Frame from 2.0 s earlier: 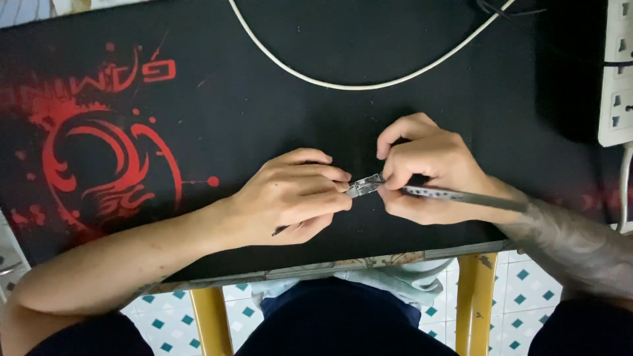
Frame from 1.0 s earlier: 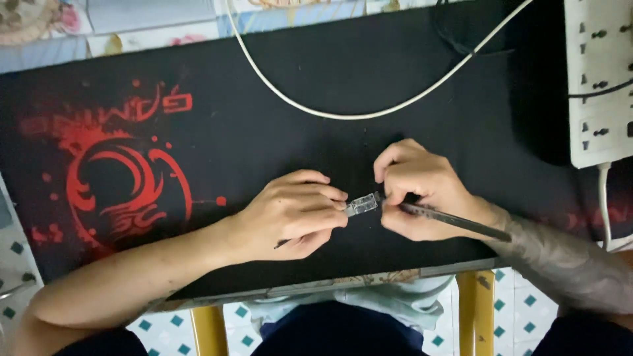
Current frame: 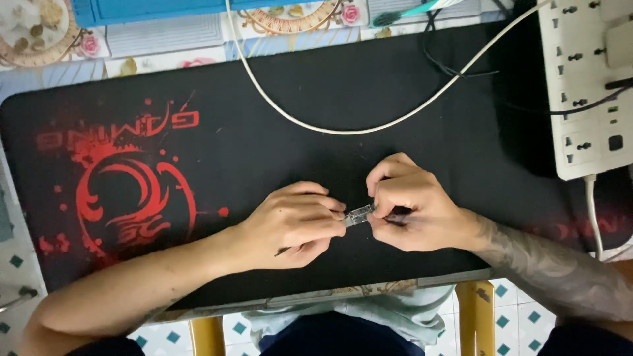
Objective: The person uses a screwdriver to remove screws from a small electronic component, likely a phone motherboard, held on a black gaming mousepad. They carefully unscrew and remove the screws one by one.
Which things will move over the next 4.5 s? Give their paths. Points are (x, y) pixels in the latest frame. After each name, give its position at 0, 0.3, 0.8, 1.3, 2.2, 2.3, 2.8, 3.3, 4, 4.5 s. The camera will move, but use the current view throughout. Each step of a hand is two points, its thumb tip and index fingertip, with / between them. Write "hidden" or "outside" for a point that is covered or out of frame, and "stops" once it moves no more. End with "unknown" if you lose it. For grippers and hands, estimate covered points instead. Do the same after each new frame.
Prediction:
perforated metal hand tool: (423, 222) (432, 208) (427, 222) (441, 215) (434, 218) (432, 226) (429, 219) (434, 225) stops
right hand: (375, 208)/(383, 222) (372, 205)/(383, 216) (369, 207)/(369, 224) (377, 202)/(369, 219) (372, 202)/(366, 217) (373, 204)/(366, 222) (372, 206)/(366, 224) (370, 217)/(368, 222) (368, 218)/(367, 225) (370, 210)/(365, 217)

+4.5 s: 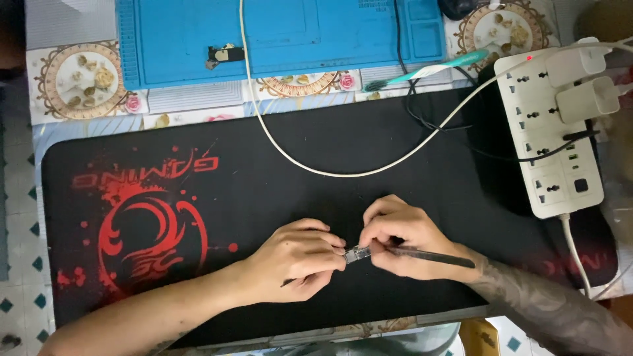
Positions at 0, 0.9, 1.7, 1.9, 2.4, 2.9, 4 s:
right hand: (366, 242)/(363, 249) (363, 251)/(366, 247) (369, 248)/(378, 256) (377, 247)/(379, 247) (372, 249)/(372, 254) (368, 250)/(364, 248) (374, 248)/(373, 250)

